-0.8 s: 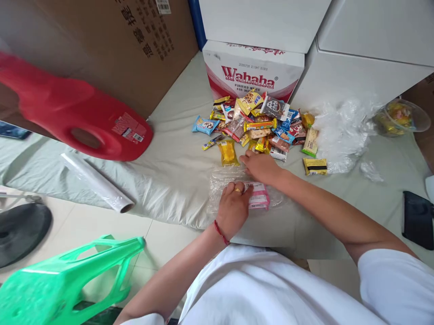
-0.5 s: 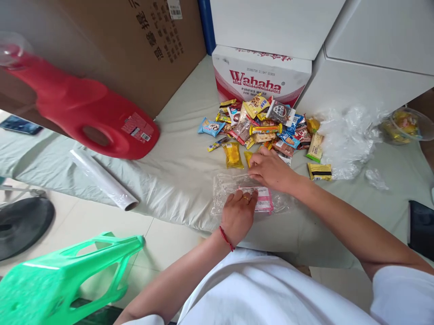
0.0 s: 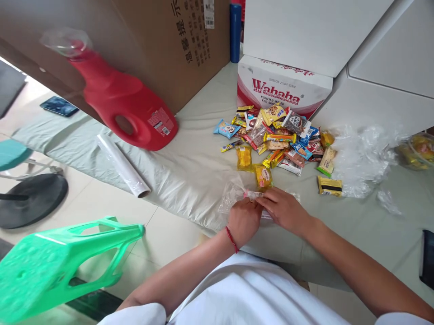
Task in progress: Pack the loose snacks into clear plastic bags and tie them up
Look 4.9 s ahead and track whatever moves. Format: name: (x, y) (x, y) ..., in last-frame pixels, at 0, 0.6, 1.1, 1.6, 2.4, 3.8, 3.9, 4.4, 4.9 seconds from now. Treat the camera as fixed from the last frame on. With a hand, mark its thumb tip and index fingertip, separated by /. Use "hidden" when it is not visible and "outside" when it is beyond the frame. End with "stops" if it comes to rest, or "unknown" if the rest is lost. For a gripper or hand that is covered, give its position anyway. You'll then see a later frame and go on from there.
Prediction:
pink snack packet: (260, 204) (253, 206) (263, 207) (262, 210) (255, 206) outside outside outside (422, 162)
clear plastic wrap sheet: (248, 199) (259, 206) (271, 207) (272, 211) (255, 206) outside outside outside (422, 162)
left hand: (255, 208)/(258, 209) (230, 185)/(224, 179) (251, 203)/(254, 207) (255, 215)/(263, 203) (252, 211)/(252, 204) unknown
right hand: (262, 203)/(256, 200) (263, 217)/(244, 209) (261, 227)/(249, 215) (291, 208)/(291, 211) (259, 206)/(255, 210) (428, 211)/(426, 211) outside unknown

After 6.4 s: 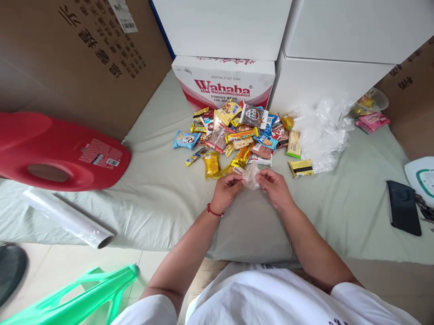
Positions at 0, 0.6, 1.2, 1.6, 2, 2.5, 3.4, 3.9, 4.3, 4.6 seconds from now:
clear plastic wrap sheet: (251, 177) (252, 182) (242, 176) (252, 185) (261, 180) (263, 192) (268, 203) (267, 188) (276, 211) (278, 219)
left hand: (248, 180)/(245, 180) (242, 180)/(243, 180) (229, 169)/(224, 174) (235, 172)/(230, 170) (251, 198)/(245, 177) (262, 201)/(258, 201) (251, 210)/(249, 200) (228, 215)/(226, 210) (248, 232)/(257, 233) (261, 260)/(266, 238)
right hand: (256, 175)/(257, 177) (262, 173)/(255, 176) (250, 189)/(258, 168) (270, 170)/(270, 175) (276, 164)/(276, 167) (300, 178)/(275, 176) (273, 188)/(274, 189) (305, 188)/(303, 188) (313, 198)/(302, 192) (279, 211)/(280, 197)

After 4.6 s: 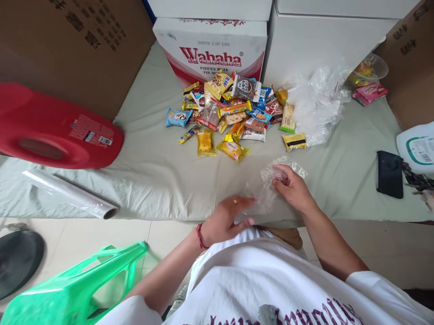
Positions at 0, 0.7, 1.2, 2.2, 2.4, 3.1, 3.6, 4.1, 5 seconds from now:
clear plastic wrap sheet: (270, 188) (257, 191) (251, 186) (257, 188) (258, 192) (264, 188) (263, 185) (264, 191) (254, 189)
left hand: (253, 219)/(258, 203) (236, 173)/(233, 177) (232, 172)/(236, 186) (232, 182)/(231, 169) (234, 185)/(233, 171) (224, 182)/(222, 166) (224, 183)/(222, 167) (224, 183)/(223, 167) (217, 180)/(218, 171)
right hand: (271, 181)/(272, 168) (293, 195)/(288, 185) (267, 171)/(267, 163) (288, 182)/(288, 183) (284, 174)/(286, 161) (280, 141)/(278, 146) (289, 147)/(290, 147) (294, 168)/(295, 173) (285, 175)/(279, 171)

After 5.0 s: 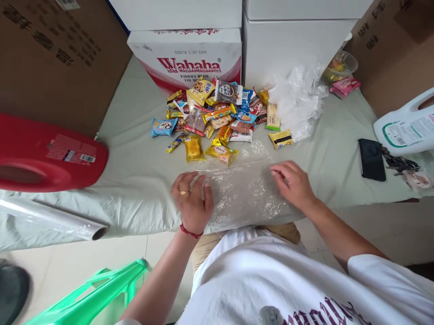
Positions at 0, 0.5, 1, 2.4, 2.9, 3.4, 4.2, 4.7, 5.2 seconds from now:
clear plastic wrap sheet: (248, 190) (254, 190) (234, 187) stops
red-edged brown snack packet: (195, 122) (195, 122) (195, 122) (234, 176) (234, 177) (235, 180) (235, 180) (231, 175) (231, 174)
dark snack packet with white edges: (228, 92) (228, 92) (228, 92) (228, 92) (228, 92) (228, 92) (227, 174) (230, 172) (233, 170)
yellow cake packet with round label: (222, 153) (222, 153) (220, 145) (244, 112) stops
left hand: (208, 185)/(209, 176) (229, 186)/(226, 171) (224, 187)/(225, 173) (212, 168)/(218, 152) (209, 166)/(213, 151) (203, 174)/(206, 161) (189, 178)/(195, 169) (203, 200)/(204, 185) (207, 233)/(213, 227)
right hand: (274, 172)/(268, 169) (258, 154)/(256, 154) (223, 151)/(224, 144) (231, 183)/(223, 166) (229, 185)/(225, 169) (236, 94)/(233, 78) (233, 189)/(226, 170) (230, 185)/(219, 165) (265, 209)/(257, 193)

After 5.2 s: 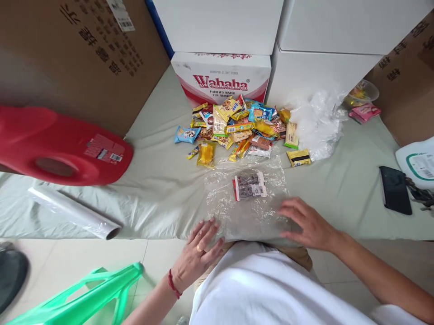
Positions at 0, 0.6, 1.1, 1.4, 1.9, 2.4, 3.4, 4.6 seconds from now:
clear plastic wrap sheet: (247, 203) (249, 194) (243, 180) (248, 179) (251, 184) (261, 186) (240, 189) (251, 187)
dark snack packet with white edges: (250, 185) (250, 185) (250, 185) (248, 178) (252, 185) (253, 187) (241, 189) (240, 187)
left hand: (217, 246)/(225, 241) (208, 218)/(211, 218) (188, 164)/(189, 162) (243, 178)/(244, 174) (249, 188)/(251, 187) (249, 183)/(252, 187) (210, 187)/(210, 197) (223, 169)/(217, 168)
right hand: (281, 229)/(274, 210) (288, 200)/(286, 204) (275, 162)/(274, 162) (248, 153)/(247, 153) (245, 155)/(245, 159) (248, 160)/(248, 166) (247, 201)/(245, 205) (249, 202)/(243, 207)

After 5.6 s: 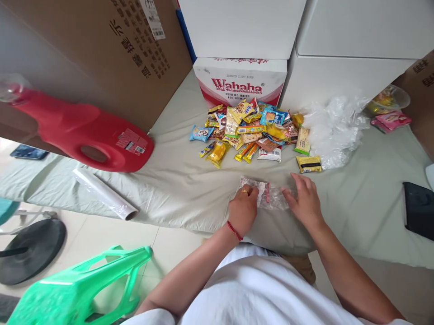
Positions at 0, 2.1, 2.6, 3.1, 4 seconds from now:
clear plastic wrap sheet: (267, 195) (390, 155) (396, 140) (402, 125) (402, 125)
red-edged brown snack packet: (256, 193) (390, 155) (396, 140) (402, 125) (402, 125)
dark snack packet with white edges: (253, 190) (390, 155) (396, 140) (402, 125) (402, 125)
crumpled clear plastic wrap: hidden hidden hidden (339, 152) (271, 181)
left hand: (250, 196)/(256, 196) (216, 209)/(220, 200) unknown
right hand: (283, 189)/(285, 178) (396, 163)/(404, 170) unknown

